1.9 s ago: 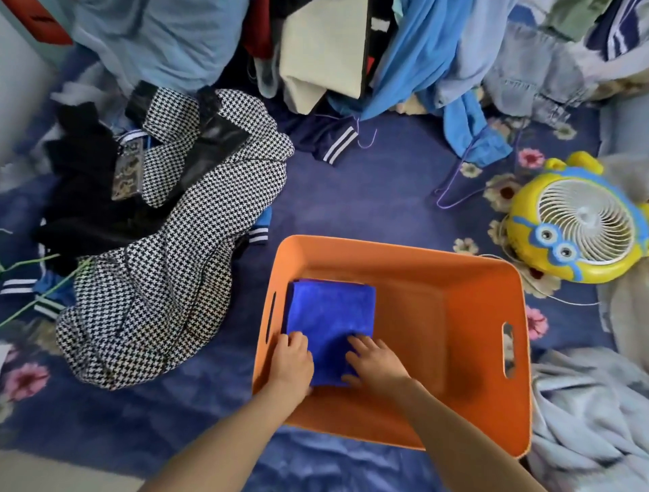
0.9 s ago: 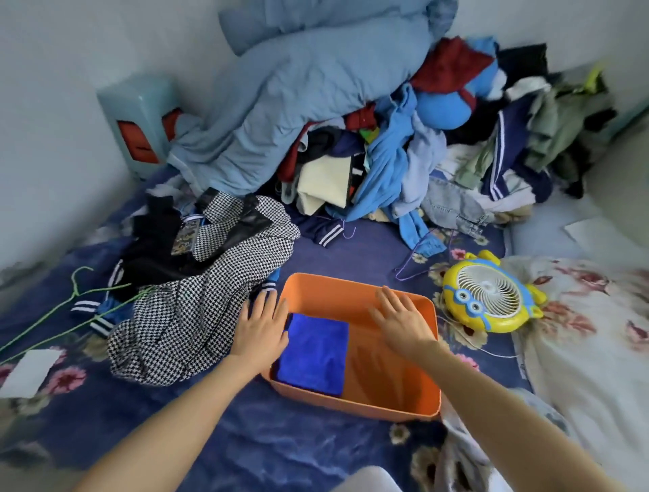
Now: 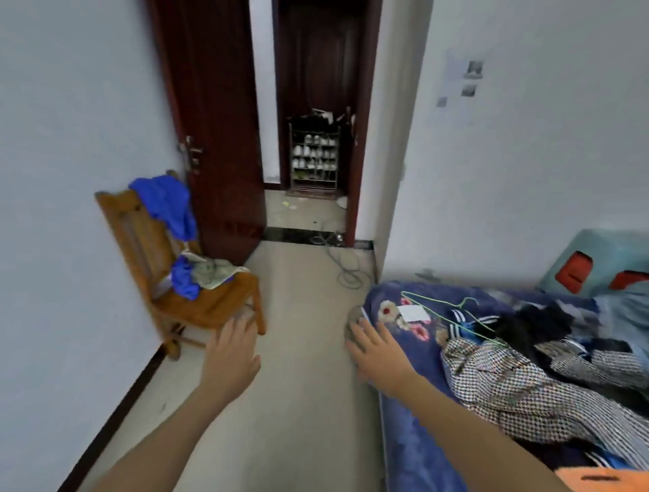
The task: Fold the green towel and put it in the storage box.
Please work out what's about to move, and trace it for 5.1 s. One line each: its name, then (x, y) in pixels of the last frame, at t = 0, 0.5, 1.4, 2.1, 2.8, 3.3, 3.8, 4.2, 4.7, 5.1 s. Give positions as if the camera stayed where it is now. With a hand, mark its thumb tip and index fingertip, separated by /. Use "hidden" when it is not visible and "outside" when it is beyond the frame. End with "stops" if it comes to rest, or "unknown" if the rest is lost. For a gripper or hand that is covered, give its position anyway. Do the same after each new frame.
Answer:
green striped towel: (211, 272) (211, 272) (211, 272) (211, 272) (211, 272) (197, 273) (197, 278) (195, 244) (181, 195) (172, 182)
left hand: (252, 378)/(251, 340) (74, 420)/(62, 390) (195, 288)/(182, 275) (203, 233)/(191, 228) (211, 244)/(197, 247) (219, 274)/(206, 275) (211, 278)/(205, 279) (197, 240)/(193, 243) (167, 180)/(167, 182) (156, 152)/(154, 155)
right hand: (375, 408)/(366, 366) (233, 405)/(226, 369) (260, 271)/(252, 253) (252, 234)/(245, 224) (234, 236)/(227, 236) (220, 261)/(212, 258) (219, 265)/(217, 264) (197, 224)/(194, 221) (174, 165)/(171, 160) (179, 153)/(164, 151)

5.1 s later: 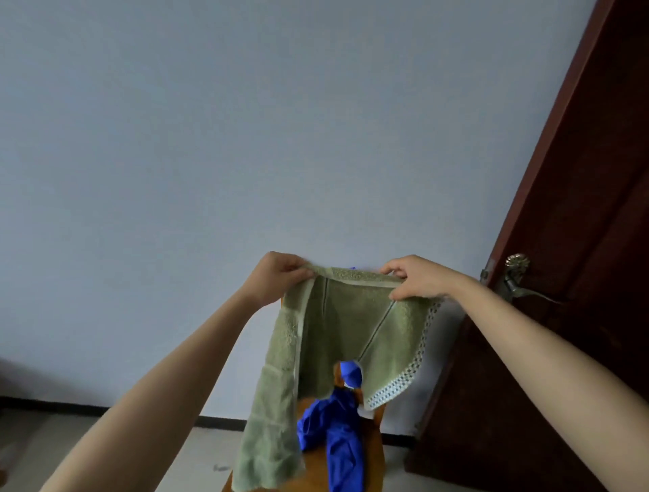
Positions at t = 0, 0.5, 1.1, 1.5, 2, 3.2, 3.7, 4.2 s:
green striped towel: (340, 330) (327, 325) (325, 369) (317, 376) (296, 362) (219, 320) (213, 316) (308, 431)
left hand: (310, 271)/(311, 274) (264, 277)/(272, 283) (300, 270)/(294, 262) (295, 268)/(293, 271) (248, 261)/(247, 265) (77, 225)/(79, 218) (31, 271)/(32, 258) outside/(195, 480)
right hand: (390, 297)/(375, 274) (381, 238)/(379, 232) (302, 282)/(303, 277) (298, 293)/(300, 287) (324, 341)/(342, 337) (308, 210)/(310, 209) (298, 204)/(303, 206) (365, 314)/(371, 318)

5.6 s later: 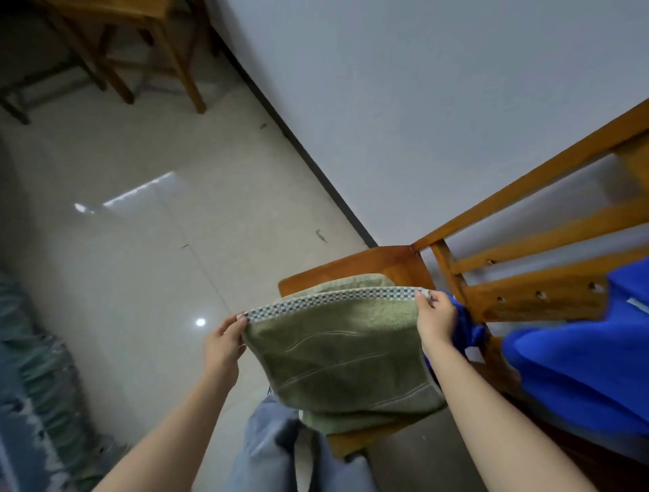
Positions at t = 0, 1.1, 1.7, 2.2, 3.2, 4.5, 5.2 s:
green striped towel: (345, 355) (349, 346) (347, 348) (339, 338) (312, 298) (366, 363) (359, 354)
left hand: (245, 320)/(249, 315) (275, 309)/(278, 308) (274, 310)/(276, 308) (239, 326)/(241, 317) (69, 207)/(62, 186) (270, 409)/(282, 406) (272, 380)/(269, 374)
right hand: (419, 293)/(418, 300) (387, 279)/(390, 286) (386, 277)/(391, 275) (418, 285)/(417, 272) (545, 219)/(547, 200) (500, 400)/(483, 400) (443, 341)/(444, 332)

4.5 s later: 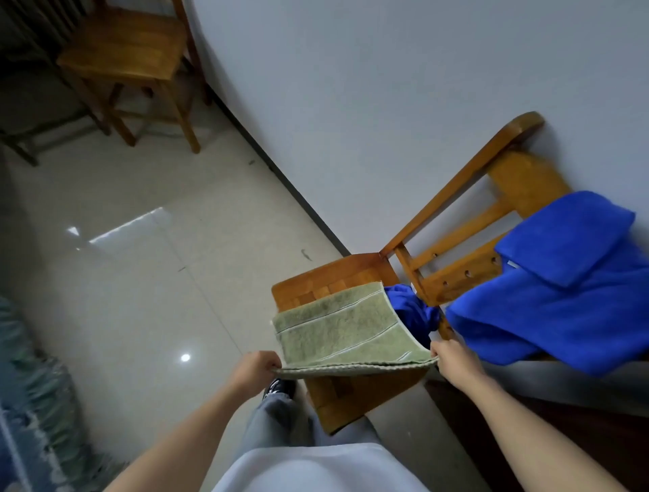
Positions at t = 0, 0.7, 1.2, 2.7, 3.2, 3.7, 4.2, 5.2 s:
green striped towel: (345, 333) (340, 331) (336, 328) (334, 325) (331, 322) (335, 323) stops
left hand: (271, 372)/(281, 370) (271, 356)/(268, 351) (268, 326)/(266, 325) (272, 321)/(254, 313) (319, 345)/(314, 328) (315, 343)/(312, 330) (293, 338)/(279, 318) (309, 310)/(310, 322)
right hand: (446, 354)/(434, 355) (405, 317)/(406, 311) (380, 286)/(383, 284) (374, 285)/(380, 272) (380, 320)/(396, 314) (385, 323)/(390, 322) (388, 307)/(393, 304) (336, 352)/(333, 345)

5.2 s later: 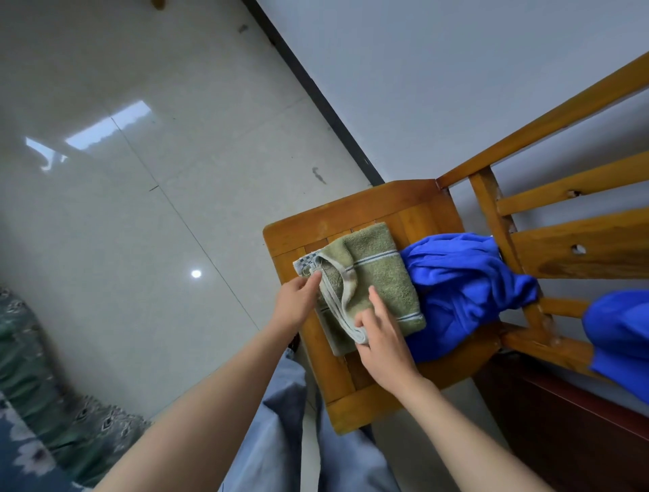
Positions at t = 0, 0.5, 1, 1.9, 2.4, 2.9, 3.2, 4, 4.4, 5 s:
green striped towel: (365, 284) (361, 284) (352, 290) (344, 282) (353, 278) (520, 242) hidden hidden hidden hidden
left hand: (321, 268)/(322, 285) (316, 267)/(313, 252) (332, 305)/(332, 262) (350, 347)/(350, 321) (336, 341)/(347, 313) (391, 308)/(462, 244) unknown
right hand: (361, 334)/(357, 325) (342, 349)/(342, 341) (363, 353)/(370, 313) (395, 320)/(376, 306) (399, 312)/(388, 308) (626, 277)/(604, 246) unknown

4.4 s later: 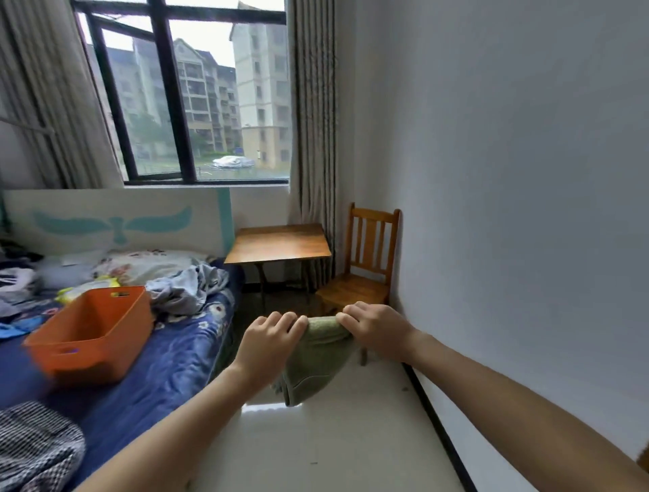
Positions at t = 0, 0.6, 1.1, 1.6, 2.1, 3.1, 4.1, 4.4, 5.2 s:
green striped towel: (316, 355) (143, 364) (191, 302) (193, 301) (178, 276) (118, 270) (78, 302) (96, 331) (113, 321)
left hand: (291, 335)/(301, 317) (118, 349)/(124, 334) (170, 297)/(176, 285) (172, 316)/(178, 291) (162, 293)/(166, 273) (109, 287)/(103, 276) (75, 313)/(73, 316) (106, 333)/(102, 338) (94, 307)/(77, 310)
right hand: (345, 323)/(340, 316) (180, 326)/(169, 325) (213, 281)/(204, 278) (211, 284)/(206, 286) (192, 270)/(186, 265) (129, 260)/(120, 262) (97, 291)/(96, 295) (121, 319)/(125, 320) (103, 288)/(98, 293)

